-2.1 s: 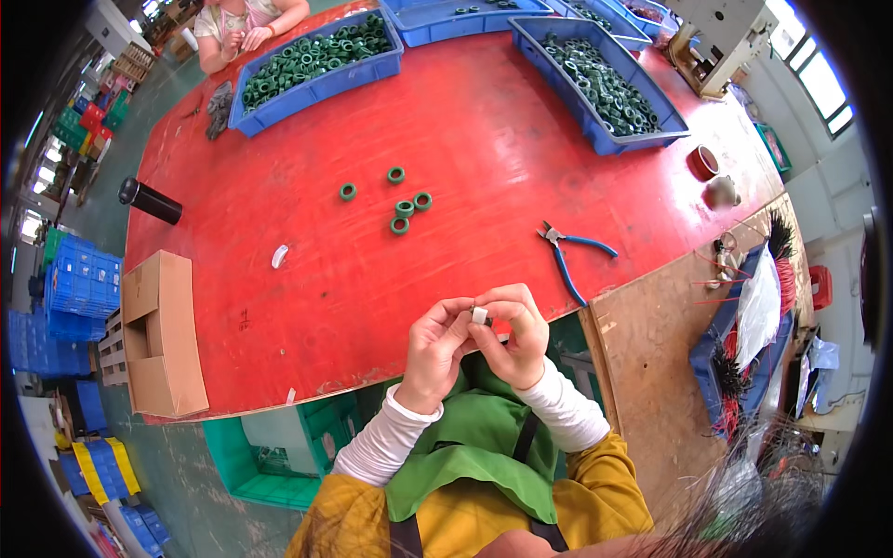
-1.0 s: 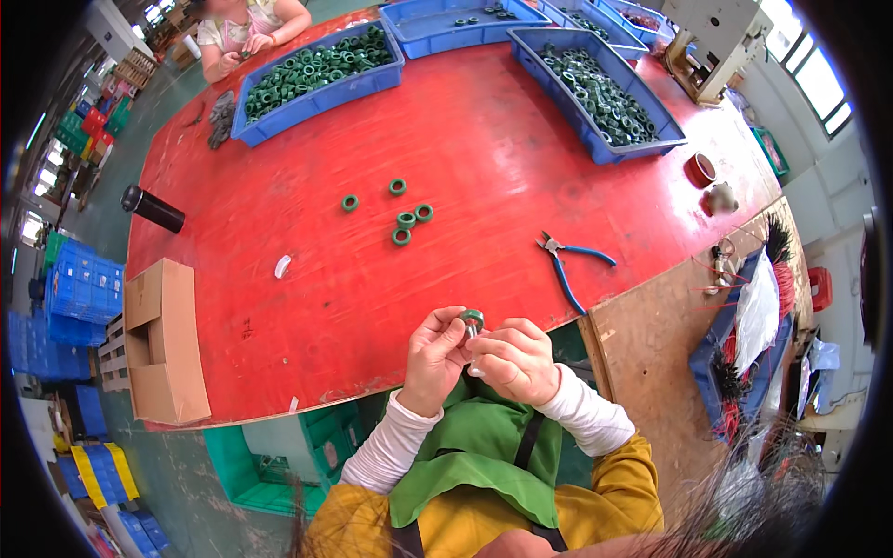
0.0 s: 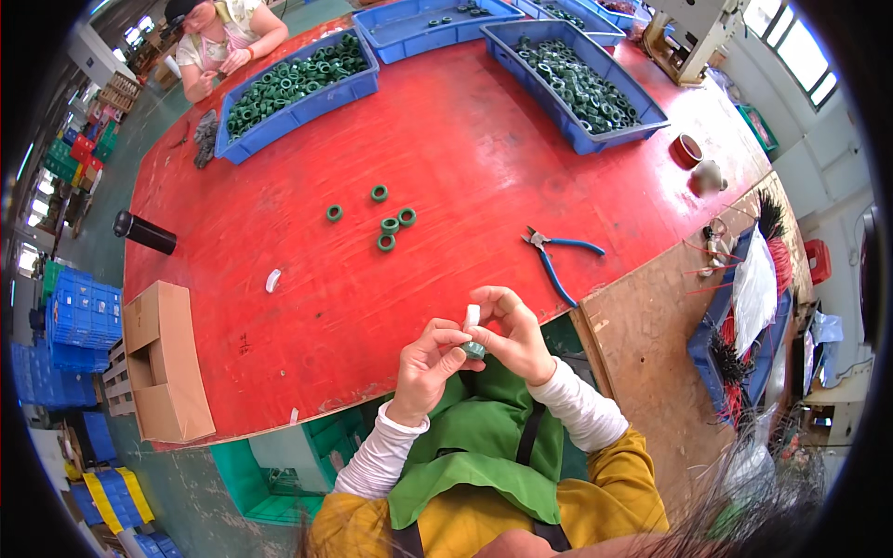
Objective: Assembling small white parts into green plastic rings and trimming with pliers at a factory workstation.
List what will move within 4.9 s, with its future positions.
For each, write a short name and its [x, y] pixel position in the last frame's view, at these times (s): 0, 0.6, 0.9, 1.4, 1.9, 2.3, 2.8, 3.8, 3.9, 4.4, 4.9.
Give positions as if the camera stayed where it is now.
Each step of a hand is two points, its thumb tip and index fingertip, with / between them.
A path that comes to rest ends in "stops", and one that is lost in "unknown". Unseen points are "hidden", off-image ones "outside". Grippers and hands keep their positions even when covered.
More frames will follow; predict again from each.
green plastic ring: [474, 350] [470, 341] [467, 341] [457, 330] [459, 323] [458, 339] [448, 333] [409, 298] [400, 292] stops
small white tape roll: [472, 317] [465, 353] [462, 368] [444, 373] [425, 378] [435, 351] [471, 320] [458, 294] [433, 296] stops
blue-handled cutting pliers: [548, 251] [548, 251] [548, 251] [548, 251] [548, 251] [548, 251] [548, 251] [548, 251] [548, 251] [554, 238] [444, 337]
left hand: [463, 349]/[471, 338] [457, 343]/[464, 329] [457, 344]/[464, 333] [449, 333]/[454, 328] [446, 321]/[452, 315] [451, 341]/[455, 331] [435, 326]/[445, 316] [410, 309]/[411, 298] [403, 301]/[405, 290] [396, 301]/[405, 292] [393, 297]/[400, 287]
right hand: [474, 327]/[476, 306] [476, 351]/[470, 329] [480, 347]/[472, 340] [471, 351]/[465, 346] [467, 362]/[476, 355] [507, 298]/[504, 294] [481, 293]/[472, 301] [465, 293]/[464, 280] [481, 285]/[480, 247] [567, 262]/[574, 226] [463, 342]/[443, 345]

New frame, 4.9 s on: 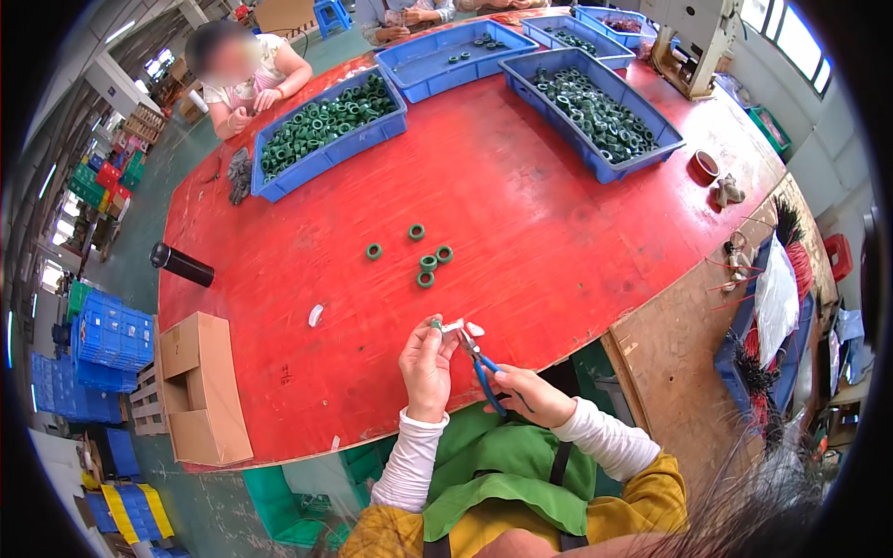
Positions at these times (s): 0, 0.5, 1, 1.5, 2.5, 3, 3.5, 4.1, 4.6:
green plastic ring: [435, 325] [444, 323] [454, 310] [439, 324] [471, 351] [471, 352] [489, 372] [497, 279] [472, 224]
small white tape roll: [474, 329] [474, 329] [474, 329] [474, 329] [474, 329] [474, 329] [474, 329] [474, 329] [490, 308]
blue-handled cutting pliers: [483, 367] [481, 361] [485, 336] [511, 337] [504, 341] stops
left hand: [433, 330]/[439, 320] [444, 328]/[453, 319] [443, 311]/[454, 314] [431, 326]/[441, 325] [472, 359]/[476, 348] [477, 360]/[467, 345] [484, 371]/[490, 362] [495, 284]/[501, 272] [482, 231]/[471, 214]
right hand: [500, 371]/[481, 374] [491, 362]/[478, 374] [500, 338]/[481, 347] [527, 353]/[537, 317] [486, 356]/[488, 352] [499, 363]/[496, 352] [493, 394]/[494, 379] [513, 298]/[506, 285] [518, 327]/[516, 314]

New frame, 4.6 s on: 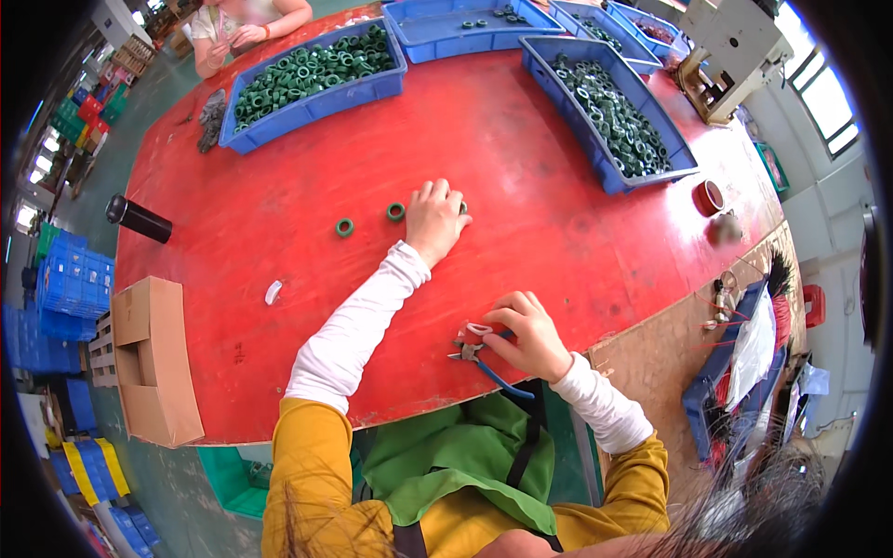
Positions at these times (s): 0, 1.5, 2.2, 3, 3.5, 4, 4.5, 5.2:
small white tape roll: [479, 329] hidden [539, 249] hidden hidden hidden hidden hidden
blue-handled cutting pliers: [483, 360] [482, 333] [494, 362] outside outside hidden hidden hidden
left hand: [471, 219]/[463, 198] [473, 353]/[483, 325] [466, 317]/[472, 318] unknown
right hand: [497, 333]/[496, 320] [514, 265]/[517, 255] [489, 380]/[499, 338] outside outside outside unknown

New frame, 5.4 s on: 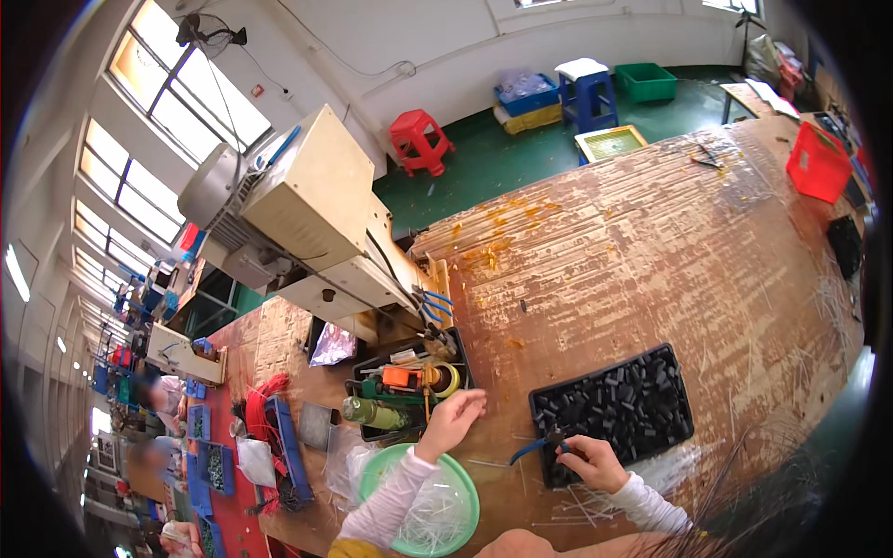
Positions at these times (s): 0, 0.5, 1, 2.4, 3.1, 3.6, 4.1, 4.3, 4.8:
blue-handled cutting pliers: [544, 445] [545, 436] [558, 434] [573, 323] [524, 427] [535, 459] [535, 473] [523, 490] [536, 370]
blue-handled pliers: [430, 297] [384, 305] [426, 300] [434, 292] stops
left hand: [481, 402]/[485, 393] [409, 297]/[402, 299] [447, 288]/[449, 292] [486, 300]/[495, 293] [521, 430]/[536, 424] [559, 450]/[572, 450] [564, 465]/[577, 470] [522, 490]/[539, 493] [474, 535]/[481, 532]
right hand: [566, 458]/[564, 450] [563, 452]/[564, 451] [575, 449]/[574, 445] [583, 346]/[581, 344] [546, 450]/[542, 436] [541, 484]/[538, 467] [560, 494]/[546, 486] [541, 499]/[531, 489] [564, 379]/[564, 369]

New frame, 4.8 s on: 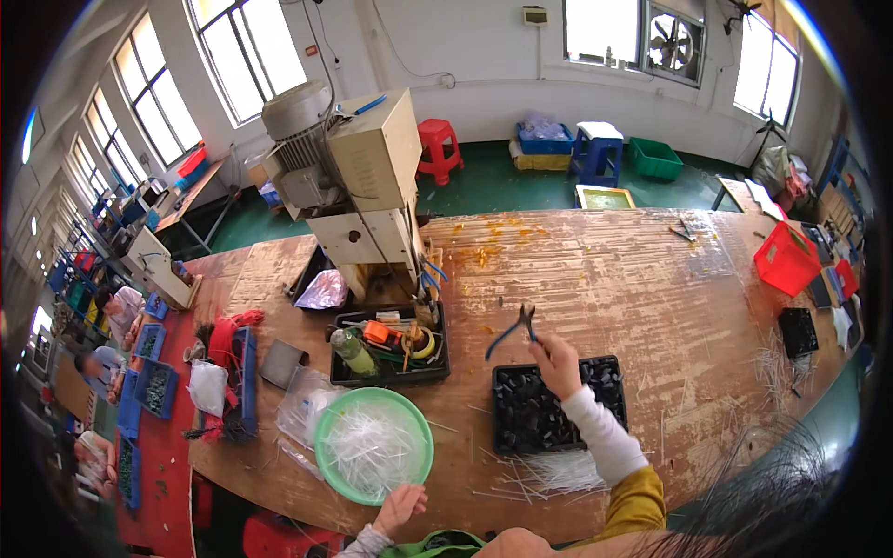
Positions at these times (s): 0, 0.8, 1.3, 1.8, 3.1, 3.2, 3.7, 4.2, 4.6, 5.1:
blue-handled cutting pliers: [520, 328] [434, 249] [441, 264] [441, 264] hidden hidden hidden hidden hidden hidden
blue-handled cutting pliers: [798, 386] [798, 386] [798, 386] [798, 386] [798, 386] [798, 386] [798, 386] [794, 383] [800, 406] outside
left hand: [421, 492]/[427, 493] [410, 458]/[413, 456] [421, 472]/[420, 463] [513, 544]/[533, 526] unknown
right hand: [536, 346]/[537, 339] [448, 256]/[450, 250] [462, 272]/[465, 261] [530, 499]/[540, 503] [746, 535]/[738, 548] [761, 511]/[753, 521] [783, 406]/[786, 399] [781, 397]/[780, 395] [781, 410]/[781, 406] outside

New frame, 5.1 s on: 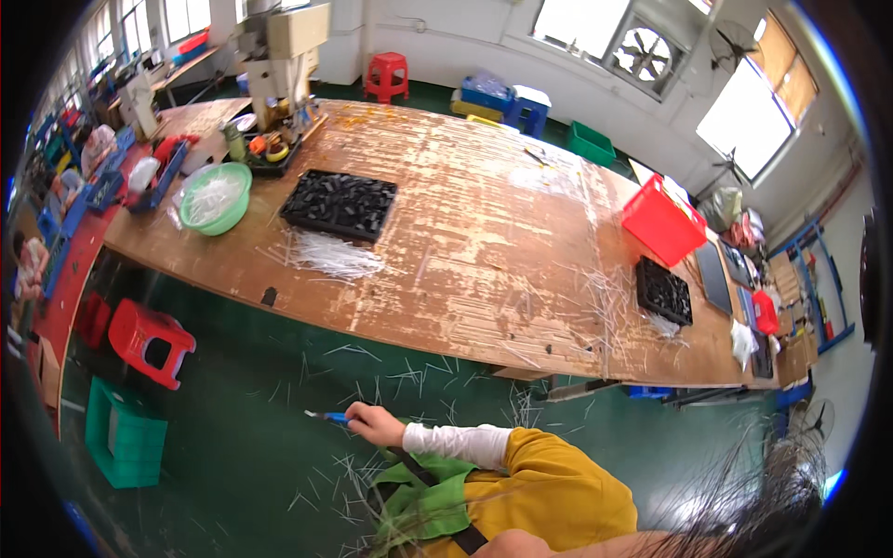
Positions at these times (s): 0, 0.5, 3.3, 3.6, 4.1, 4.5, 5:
small white tape roll: hidden hidden [95, 242] [95, 242] [94, 246] [83, 257] [83, 265]
blue-handled cutting pliers: [332, 417] [182, 360] [85, 228] [100, 222] stops
left hand: [358, 521]/[361, 516] [285, 549]/[291, 547] [57, 282]/[56, 281] [76, 287]/[75, 285] [81, 282]/[82, 281] [85, 262]/[89, 260] [87, 272]/[89, 270]
right hand: [352, 424]/[351, 417] [223, 355]/[223, 353] [102, 235]/[102, 233] [117, 227]/[117, 224] [99, 246]/[100, 243] [89, 259]/[87, 255] [89, 268]/[88, 265]

